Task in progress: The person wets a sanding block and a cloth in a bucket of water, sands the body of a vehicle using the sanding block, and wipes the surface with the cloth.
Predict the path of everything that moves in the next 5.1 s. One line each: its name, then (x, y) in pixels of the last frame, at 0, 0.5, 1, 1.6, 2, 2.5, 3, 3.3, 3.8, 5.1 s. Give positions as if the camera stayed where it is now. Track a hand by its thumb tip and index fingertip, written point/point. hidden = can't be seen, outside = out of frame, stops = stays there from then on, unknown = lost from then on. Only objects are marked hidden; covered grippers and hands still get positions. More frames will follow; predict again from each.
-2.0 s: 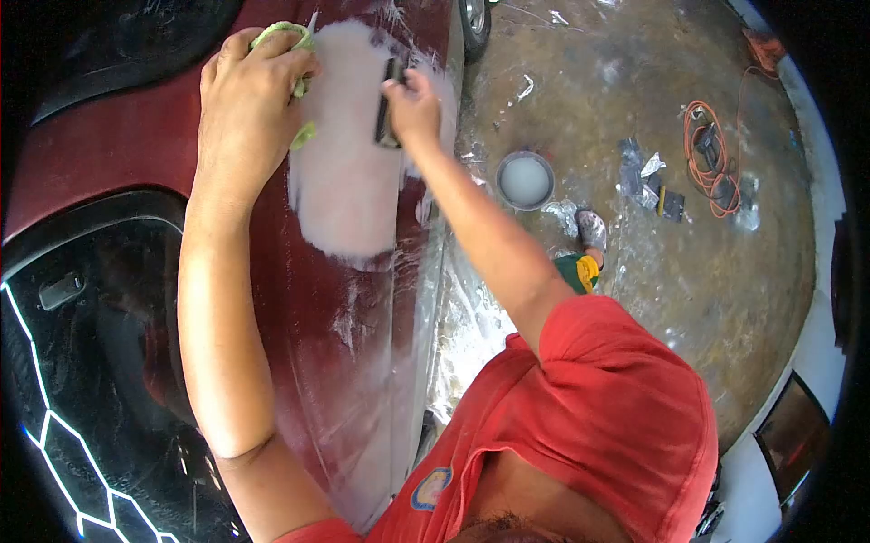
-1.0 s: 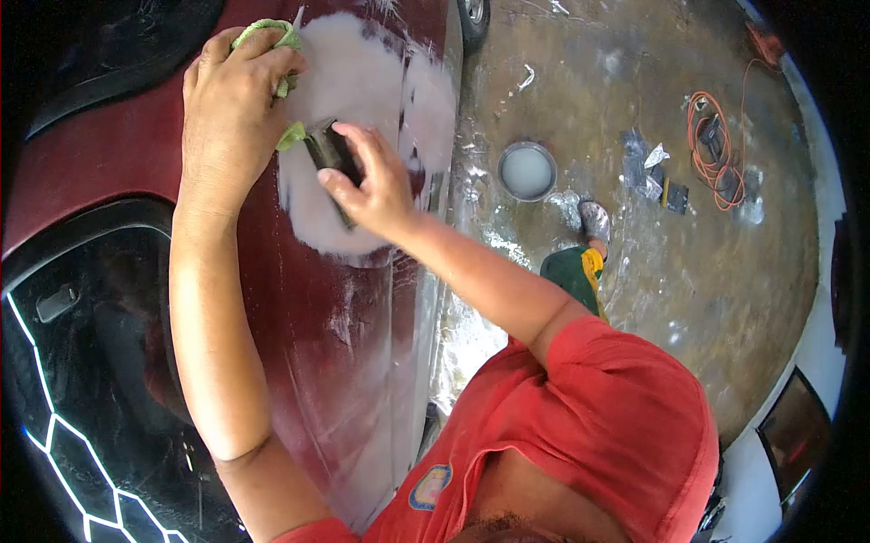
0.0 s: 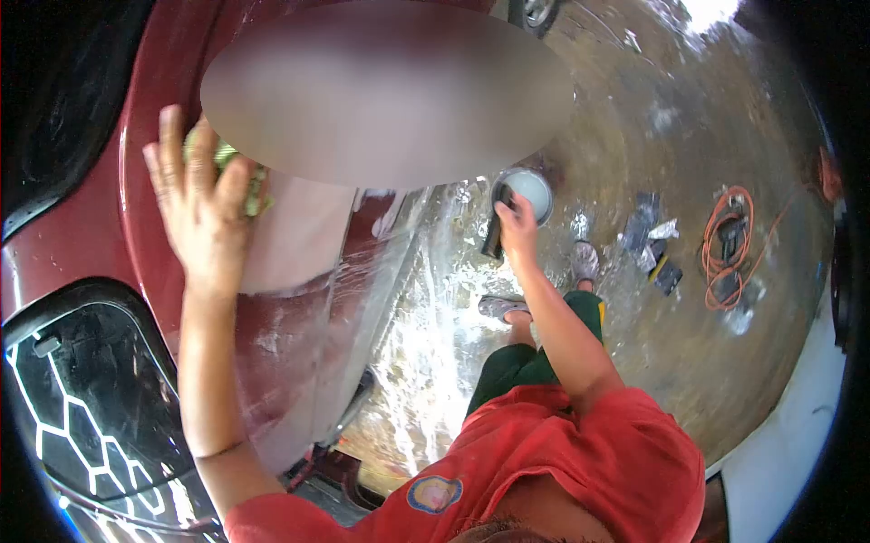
black sanding block: (498, 221) (588, 184) (545, 157) (522, 129) (521, 127) (511, 133) (512, 132) (510, 132) (511, 133) (509, 186)
green cloth: (231, 170) (468, 206) (523, 221) (519, 212) stops
left hand: (255, 169)/(253, 140) (436, 110)/(445, 96) (527, 213)/(528, 205) (505, 186)/(490, 157) (387, 171)/(357, 139) (426, 84)/(402, 35) (399, 156)/(380, 120) (382, 193)/(360, 164) (441, 191)/(434, 171) (518, 192)/(503, 188)
right hand: (498, 203)/(510, 191) (597, 167)/(599, 167) (549, 144)/(551, 141) (524, 116)/(527, 111) (522, 115)/(524, 107) (512, 123)/(513, 112) (513, 122)/(515, 111) (509, 122)/(513, 111) (509, 124)/(514, 113) (520, 146)/(513, 125)

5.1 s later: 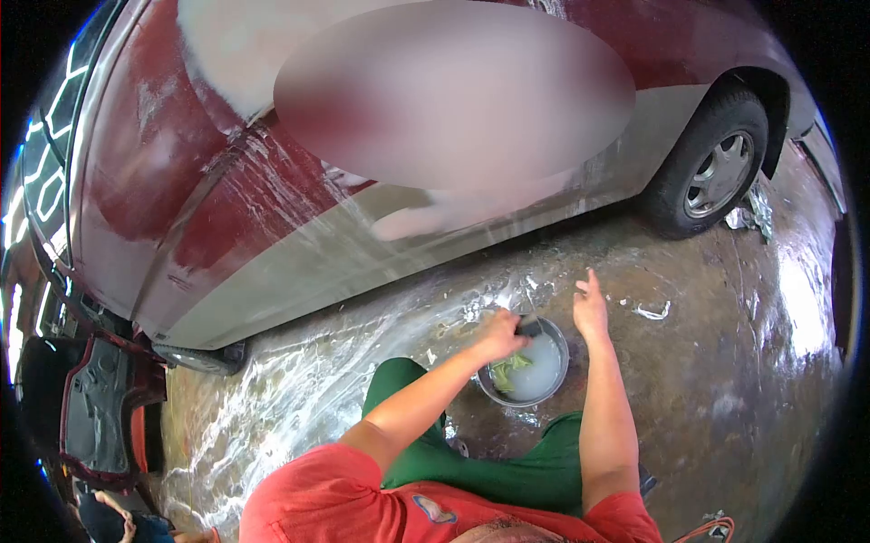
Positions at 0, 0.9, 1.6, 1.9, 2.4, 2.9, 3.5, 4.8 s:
black sanding block: (525, 330) hidden hidden hidden (286, 63) hidden hidden hidden
left hand: (528, 344)/(517, 326) (427, 170)/(443, 128) (423, 22)/outside (346, 69)/(364, 32) (322, 76)/(338, 43) (332, 76)/(356, 42) (458, 16)/outside (328, 79)/(345, 43)
right hand: (579, 296)/(592, 269) (537, 303)/(550, 287) (526, 321)/(533, 310) stops

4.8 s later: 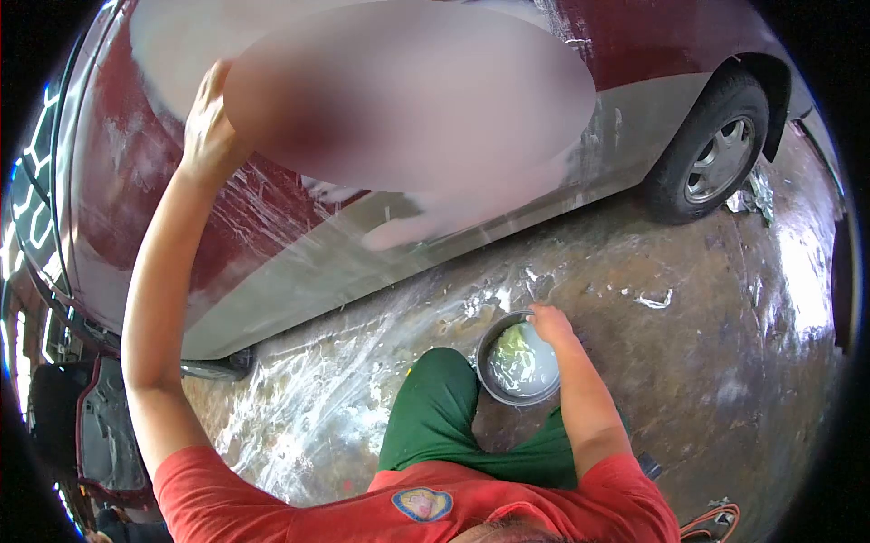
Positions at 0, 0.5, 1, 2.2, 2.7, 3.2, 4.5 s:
left hand: (296, 98)/(308, 57) (329, 76)/(340, 32) (287, 108)/(286, 68) (434, 11)/outside (447, 14)/outside unknown

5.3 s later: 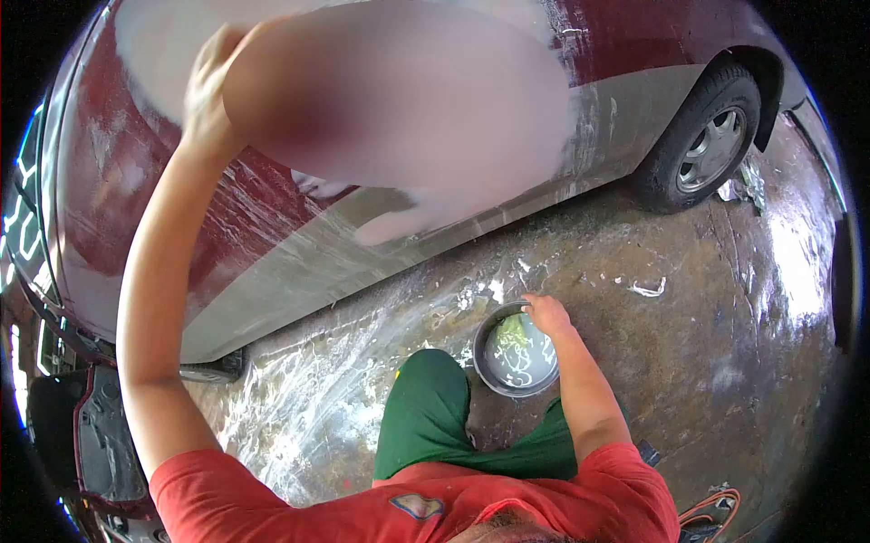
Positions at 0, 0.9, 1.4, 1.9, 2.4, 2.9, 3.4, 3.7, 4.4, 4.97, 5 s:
black sanding block: hidden hidden hidden hidden hidden (488, 303) (509, 335) hidden hidden hidden hidden
left hand: (324, 54)/(339, 14) outside outside outside (373, 183)/(357, 132) (495, 296)/(473, 291) (484, 314)/(469, 303) (485, 321)/(487, 319) stops
right hand: (524, 310)/(524, 297) (525, 309)/(525, 297) (524, 310)/(522, 296) (525, 309)/(523, 296) (525, 309)/(524, 291) (502, 329)/(503, 295) (508, 346)/(519, 337) (509, 357)/(514, 356) outside unknown

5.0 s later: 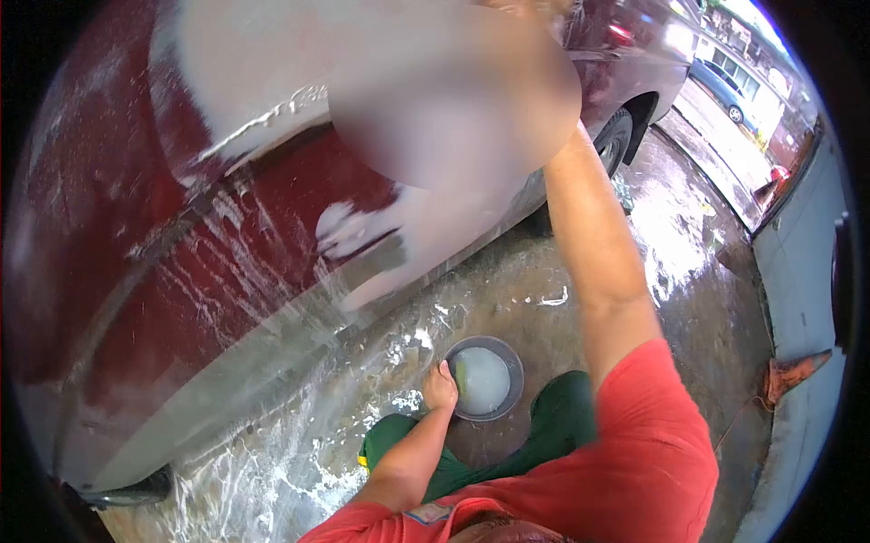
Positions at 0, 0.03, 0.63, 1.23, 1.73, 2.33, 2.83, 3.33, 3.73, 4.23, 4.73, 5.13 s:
black sanding block: hidden hidden (224, 115) hidden hidden hidden (186, 165) (254, 115) (267, 80) (289, 102) (444, 36) (385, 43)
right hand: outside outside (298, 90)/(278, 58) (424, 33)/outside (437, 18)/outside (315, 103)/(318, 87) (264, 148)/(255, 124) (286, 123)/(271, 90) (334, 66)/(334, 41) (342, 92)/(333, 69) (428, 65)/(444, 35) (392, 91)/(413, 46)

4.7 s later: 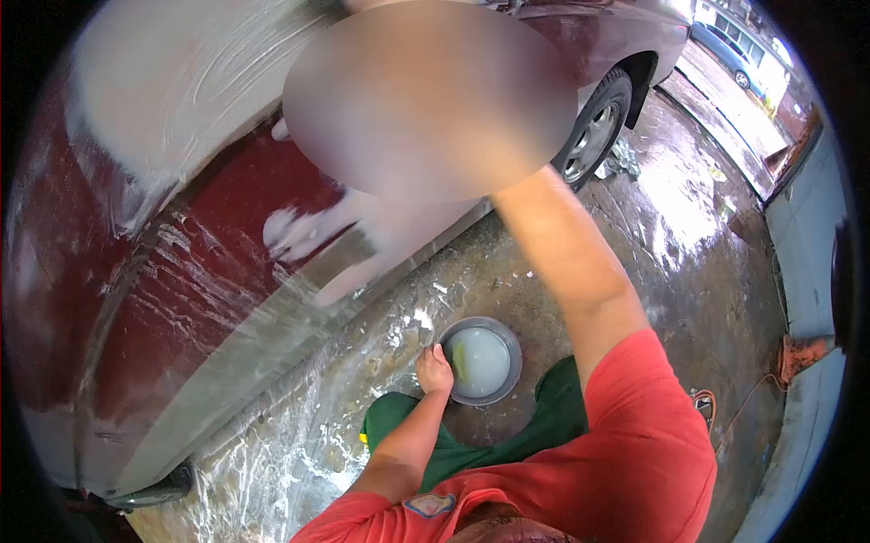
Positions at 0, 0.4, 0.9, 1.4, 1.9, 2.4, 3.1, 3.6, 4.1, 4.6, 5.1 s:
black sanding block: (347, 14) (272, 43) (556, 278) (606, 341) hidden hidden hidden (670, 492) (635, 331) hidden hidden
green cloth: (459, 360) (459, 360) (459, 360) (465, 368) (471, 375) (476, 382) (473, 395) (495, 405) hidden hidden hidden
left hand: (437, 345)/(434, 351) (437, 345)/(435, 349) (436, 345)/(433, 348) (472, 363)/(466, 340) (471, 391)/(474, 374) (490, 372)/(482, 371) (496, 391)/(488, 384) (514, 381)/(515, 367) unknown
right hand: (338, 50)/(344, 13) (295, 91)/(302, 38) (380, 54)/(404, 10) (598, 348)/(611, 331) (590, 450)/(599, 440) (606, 422)/(605, 421) (596, 462)/(609, 446) (666, 494)/(675, 480) (625, 326)/(630, 300) unknown

